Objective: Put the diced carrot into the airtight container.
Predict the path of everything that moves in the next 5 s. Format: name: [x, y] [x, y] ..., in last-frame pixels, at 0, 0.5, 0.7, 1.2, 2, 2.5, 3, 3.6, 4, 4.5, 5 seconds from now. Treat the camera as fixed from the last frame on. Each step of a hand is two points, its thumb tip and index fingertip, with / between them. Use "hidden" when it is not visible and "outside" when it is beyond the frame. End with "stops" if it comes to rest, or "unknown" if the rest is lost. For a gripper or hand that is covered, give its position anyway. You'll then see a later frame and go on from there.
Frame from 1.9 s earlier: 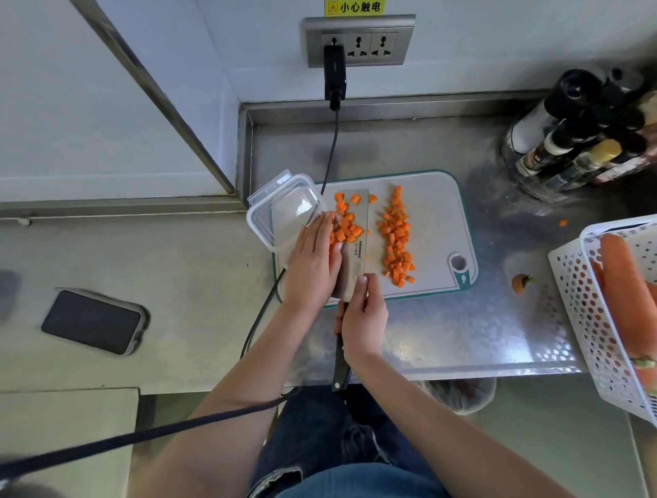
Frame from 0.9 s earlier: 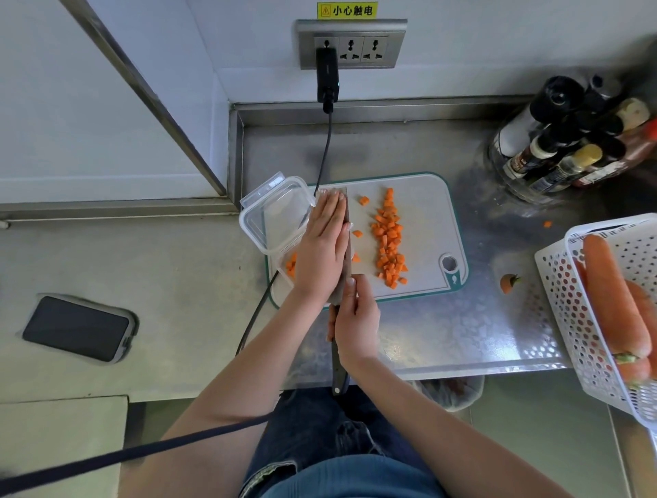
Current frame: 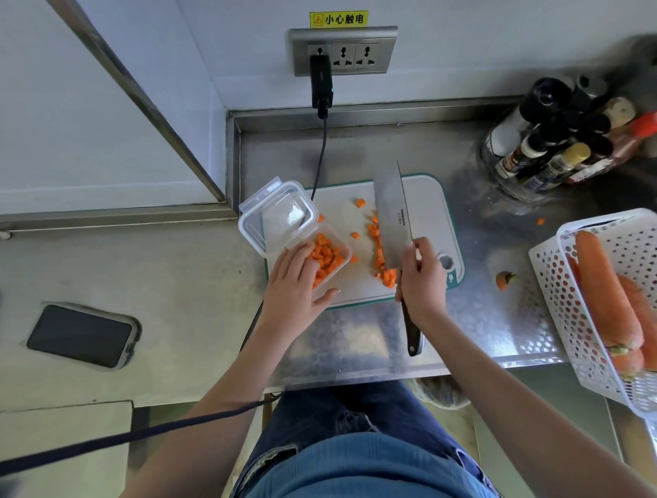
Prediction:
cleaver with black handle: [398, 241] [343, 265] [336, 265] [390, 250] [407, 244] [433, 296] [418, 294] [406, 272] [362, 255] [334, 273] [339, 279]
clear plastic container with hinged lid: [306, 244] [270, 249] [275, 248] [295, 243] stops
small bunch of diced carrot: [324, 257] [286, 257] [290, 255] [315, 251] [306, 258] [306, 258] [306, 258] [306, 258] [306, 258] hidden hidden
pile of diced carrot: [380, 253] [380, 253] [380, 253] [380, 253] [388, 252] [409, 257] [400, 248] [412, 231] [367, 219] [323, 247] [320, 239]
left hand: [332, 285]/[313, 271] [287, 286]/[288, 282] [292, 284]/[292, 284] [311, 282]/[309, 274] [355, 270]/[355, 256] [387, 232]/[370, 213] [391, 243]/[371, 224] [408, 241]/[405, 227] [357, 224]/[358, 209] [328, 242]/[326, 239] [311, 242]/[318, 229]
right hand: [409, 242]/[405, 258] [350, 264]/[347, 274] [339, 256]/[335, 259] [400, 251]/[399, 263] [424, 268]/[420, 255] [443, 303]/[432, 316] [428, 299]/[416, 314] [411, 278]/[400, 293] [363, 266]/[355, 283] [335, 280]/[326, 299] [346, 287]/[340, 307]

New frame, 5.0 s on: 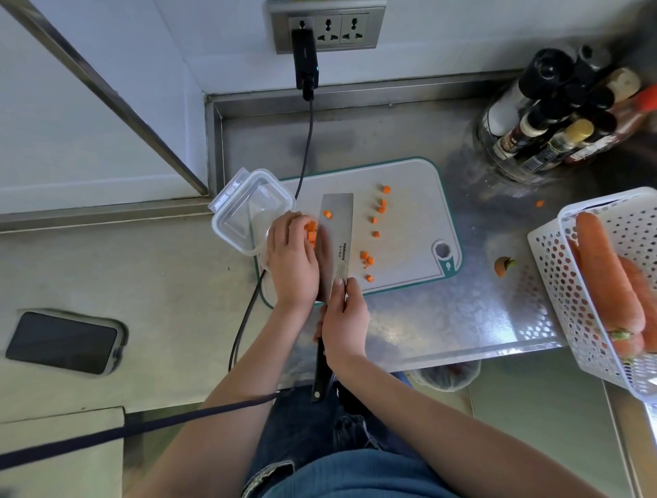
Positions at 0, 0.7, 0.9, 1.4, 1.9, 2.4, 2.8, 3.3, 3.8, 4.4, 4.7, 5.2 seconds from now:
cleaver with black handle: [333, 273] [376, 253] [423, 220] [399, 260] [411, 279] [394, 271] [382, 242] [327, 255] [350, 251] [388, 286] [378, 284] [354, 265]
pile of diced carrot: [310, 234] [306, 249] stops
left hand: [301, 235]/[309, 221] [288, 246]/[305, 225] [340, 275]/[343, 255] [366, 280]/[347, 280] [369, 254]/[356, 230] [385, 266]/[381, 239] [379, 248]/[372, 216] [304, 253]/[294, 228] [306, 267]/[296, 242] [352, 278]/[356, 264] [351, 276]/[354, 272] [290, 252]/[293, 244]
right hand: [340, 281]/[334, 302] [386, 257]/[378, 278] [433, 223]/[429, 232] [416, 292]/[412, 279] [419, 283]/[410, 301] [387, 281]/[374, 287] [372, 265]/[361, 271] [331, 261]/[322, 279] [356, 257]/[346, 276] [397, 287]/[388, 306] [385, 286]/[374, 303] [367, 271]/[361, 293]

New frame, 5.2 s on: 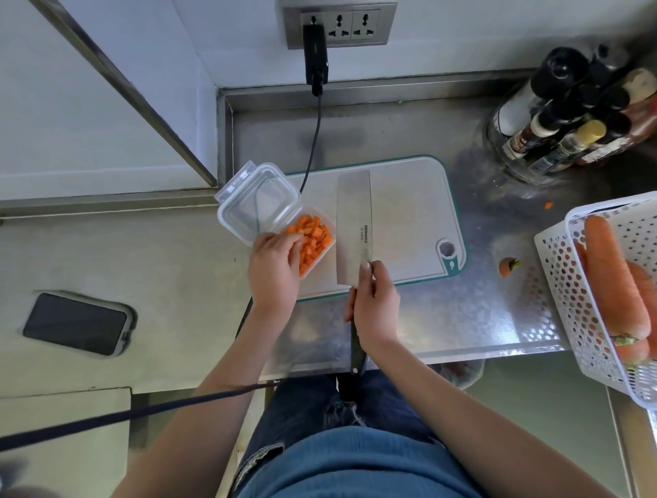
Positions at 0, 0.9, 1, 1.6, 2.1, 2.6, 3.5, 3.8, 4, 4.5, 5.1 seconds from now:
cleaver with black handle: [355, 259] [395, 261] [403, 267] stops
clear plastic container with hinged lid: [294, 234] [297, 244] [301, 248] [317, 251] [323, 254] [325, 253] [338, 209] [321, 175] [347, 176] [333, 182] [320, 196]
pile of diced carrot: [311, 241] [300, 255] [302, 256] [317, 254] [324, 256] [326, 255] [339, 220] [325, 192] [347, 195] [334, 196] [320, 196]
left hand: [295, 245]/[298, 237] [310, 281]/[250, 211] [309, 280]/[269, 221] [312, 259]/[296, 220] [311, 271]/[305, 233] [316, 290]/[308, 227] [365, 231]/[317, 173] [186, 90]/[295, 133] [273, 111]/[302, 106] [328, 143]/[289, 139] [310, 196]/[304, 186]
right hand: [370, 267]/[363, 287] [411, 240]/[428, 245] [396, 221]/[406, 228] [326, 257]/[324, 211] [324, 277]/[329, 213] [323, 280]/[326, 215] [369, 142]/[352, 170] [395, 119]/[352, 109] [442, 89]/[402, 136] [347, 138]/[359, 119] [420, 192]/[417, 168]

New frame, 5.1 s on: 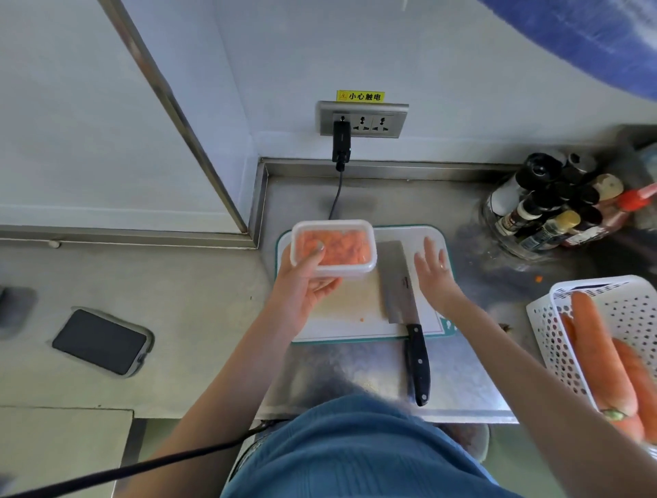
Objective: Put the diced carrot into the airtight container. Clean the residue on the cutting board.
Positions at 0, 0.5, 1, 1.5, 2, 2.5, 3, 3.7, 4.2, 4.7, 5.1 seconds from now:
cleaver with black handle: [404, 311] [404, 311] [404, 311] [412, 318] [375, 349] [470, 375] [490, 357] [518, 424] outside outside [509, 408]
clear plastic container with hinged lid: [334, 249] [353, 236] [377, 203] [371, 209] stops
pile of diced carrot: [334, 249] [353, 236] [377, 203] [371, 210] stops
left hand: [326, 248]/[321, 239] [343, 233]/[333, 236] [352, 202]/[338, 211] [319, 255]/[306, 236] [299, 285]/[278, 261] [303, 292]/[282, 267] [325, 299]/[313, 273] [374, 315]/[365, 284] [385, 337]/[378, 307] [384, 339]/[378, 302] [393, 355]/[386, 322]
right hand: [420, 254]/[418, 234] [393, 338]/[431, 290] [393, 337]/[433, 292] [400, 340]/[432, 321] [372, 369]/[382, 355] [455, 387]/[462, 378] [455, 362]/[461, 367] [479, 410]/[474, 420] outside [493, 479]/outside [466, 409]/[465, 424]

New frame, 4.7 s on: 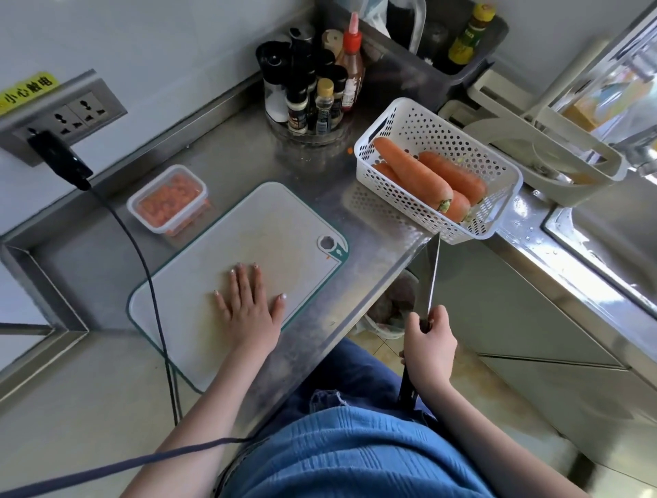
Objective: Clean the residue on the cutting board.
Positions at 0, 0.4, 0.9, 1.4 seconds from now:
cleaver with black handle: [429, 303] [353, 275] [307, 281] [299, 286]
left hand: [280, 295]/[253, 272] [296, 301]/[273, 281] [231, 310]/[226, 298] [273, 347]/[265, 312]
right hand: [415, 316]/[422, 329] [365, 290]/[373, 300] [323, 290]/[329, 281] [313, 283]/[304, 255]

